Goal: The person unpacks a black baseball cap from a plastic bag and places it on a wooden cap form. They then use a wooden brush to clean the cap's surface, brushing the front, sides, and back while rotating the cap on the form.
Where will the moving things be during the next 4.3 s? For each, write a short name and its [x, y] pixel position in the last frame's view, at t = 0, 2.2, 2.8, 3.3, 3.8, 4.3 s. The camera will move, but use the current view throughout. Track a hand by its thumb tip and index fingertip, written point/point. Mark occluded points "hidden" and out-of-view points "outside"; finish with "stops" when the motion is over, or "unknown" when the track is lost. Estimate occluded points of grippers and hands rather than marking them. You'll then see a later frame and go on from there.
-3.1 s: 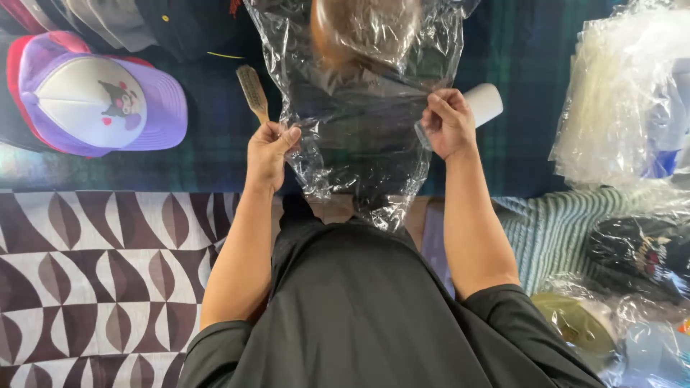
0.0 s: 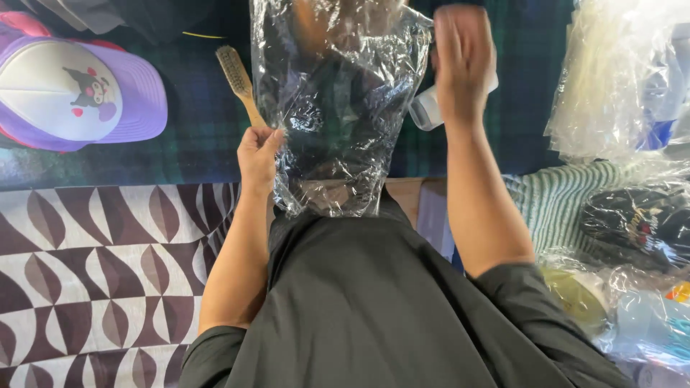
empty clear plastic bag: [336, 92] [369, 86] [356, 104] [356, 103] [356, 101] [358, 95]
left hand: [280, 132]/[273, 139] [376, 44]/[361, 16] [301, 180]/[305, 182] [280, 172]/[285, 174] [282, 170]/[285, 172] [308, 185]/[300, 180]
right hand: [430, 38]/[427, 35] [428, 160]/[422, 155] [423, 154]/[410, 154] [400, 194]/[419, 157] [422, 173]/[438, 144] [412, 172]/[433, 145]

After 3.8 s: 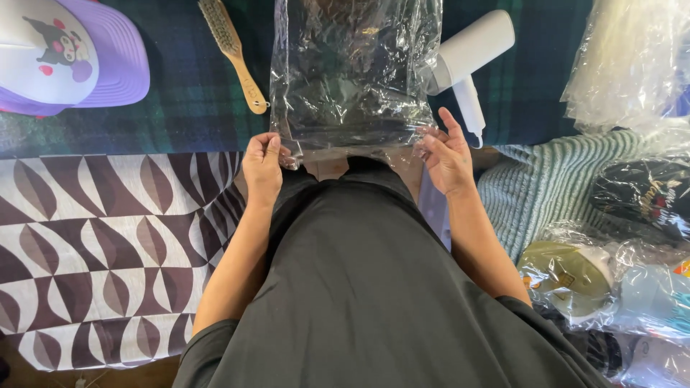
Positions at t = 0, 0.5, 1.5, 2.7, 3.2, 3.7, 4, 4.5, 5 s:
empty clear plastic bag: [356, 59] [357, 51] [363, 56] [357, 58] [370, 58] [370, 54] [368, 55] [357, 57] [361, 57]
left hand: [276, 137]/[279, 138] [304, 153]/[296, 148] [290, 144]/[288, 142] [347, 122]/[340, 124] [371, 160]/[365, 127] [310, 148]/[294, 135] [315, 151]/[301, 152] [289, 144]/[285, 147] [296, 146]/[292, 151]
right hand: [426, 141]/[445, 109] [416, 139]/[439, 109] [401, 160]/[441, 103] [389, 171]/[436, 116] [395, 163]/[426, 115] [400, 156]/[416, 115] [402, 158]/[418, 119] [397, 162]/[412, 124] [379, 154]/[405, 128]

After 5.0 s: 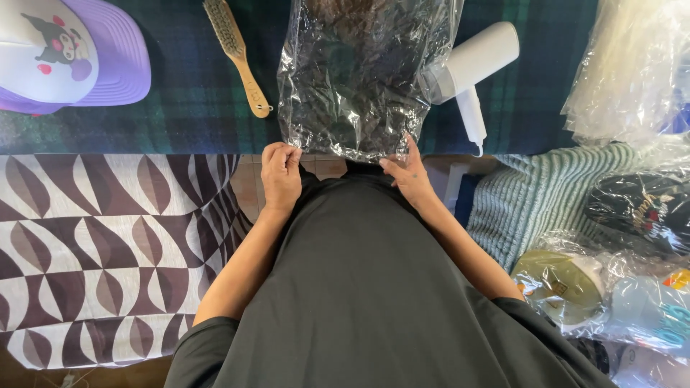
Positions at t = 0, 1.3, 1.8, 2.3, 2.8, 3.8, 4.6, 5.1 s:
empty clear plastic bag: [367, 63] [352, 54] [353, 69] [359, 64] [359, 64] [348, 53] [360, 111] [340, 109]
left hand: [298, 150]/[294, 154] [280, 171]/[279, 167] [284, 173]/[278, 169] [268, 167]/[262, 173] [234, 144]/[232, 134] [265, 66]/[267, 60] [270, 84]/[267, 77] [264, 84]/[258, 36]
right hand: [381, 160]/[407, 134] [410, 197]/[417, 157] [427, 95]/[446, 79] [450, 21]/[461, 28] [459, 6]/[469, 5] [440, 54]/[447, 30] [457, 71]/[449, 66] [424, 80]/[418, 58]

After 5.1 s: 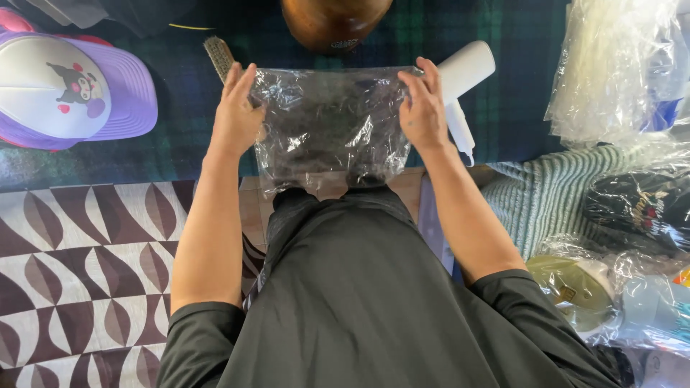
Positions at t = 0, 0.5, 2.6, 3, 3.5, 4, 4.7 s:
empty clear plastic bag: [332, 127] [329, 125] [646, 81] [663, 61] [656, 57] [637, 46] [641, 37]
white and blue spray bottle: [663, 86] [663, 86] [667, 33] outside outside outside outside
left hand: [261, 109]/[253, 67] [337, 125]/[321, 89] outside outside outside [684, 4]/outside outside
right hand: [409, 96]/[401, 76] [336, 137]/[344, 99] [627, 50]/[647, 27] outside outside [685, 55]/outside outside

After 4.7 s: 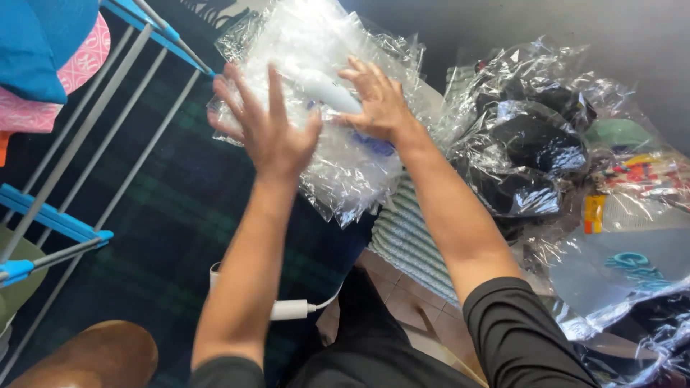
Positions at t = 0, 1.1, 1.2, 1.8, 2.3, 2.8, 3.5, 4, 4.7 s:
black embroidered baseball cap: [520, 185] [520, 185] [520, 185] [520, 185] [524, 209] [457, 369] outside outside outside
crinkled clear plastic cap wrapper: [520, 189] [520, 189] [520, 189] [520, 189] [519, 209] [446, 357] outside outside outside
left hand: [320, 117]/[269, 76] [331, 134]/[265, 145] [333, 137]/[270, 145] [356, 157]/[286, 142] [435, 233]/[412, 198] [425, 364]/[419, 320] outside outside outside
right hand: [330, 125]/[338, 75] [362, 60]/[371, 26] [333, 123]/[341, 73] [434, 161]/[452, 136] [499, 220]/[535, 212] outside outside outside outside

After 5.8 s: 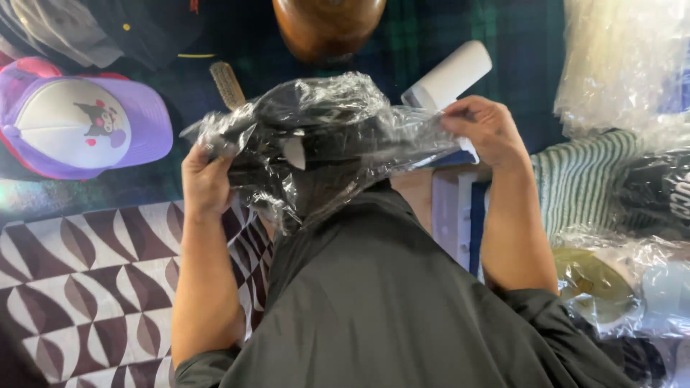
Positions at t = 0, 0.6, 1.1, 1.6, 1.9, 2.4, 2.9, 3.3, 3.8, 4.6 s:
black embroidered baseball cap: [302, 145] [313, 181] [311, 133] [291, 134] [298, 133] [301, 145] [302, 144] [294, 147] [298, 146] [310, 156]
crinkled clear plastic cap wrapper: [318, 142] [333, 174] [337, 133] [336, 131] [337, 130] [333, 142] [334, 145] [335, 142] [337, 145] [358, 156]
left hand: [237, 140]/[234, 134] [248, 169]/[275, 171] [270, 140]/[246, 138] [242, 144]/[233, 145] [256, 145]/[244, 145] [261, 152]/[247, 151] [264, 155]/[248, 153] [253, 158]/[236, 154] [258, 160]/[241, 153] [267, 165]/[255, 146]
right hand: [440, 128]/[444, 115] [418, 124]/[410, 110] [428, 117]/[428, 111] [442, 151]/[451, 133] [424, 134]/[429, 123] [389, 127]/[401, 123] [417, 125]/[422, 134] [465, 121]/[464, 122] [424, 141]/[432, 126] [369, 154]/[367, 131]

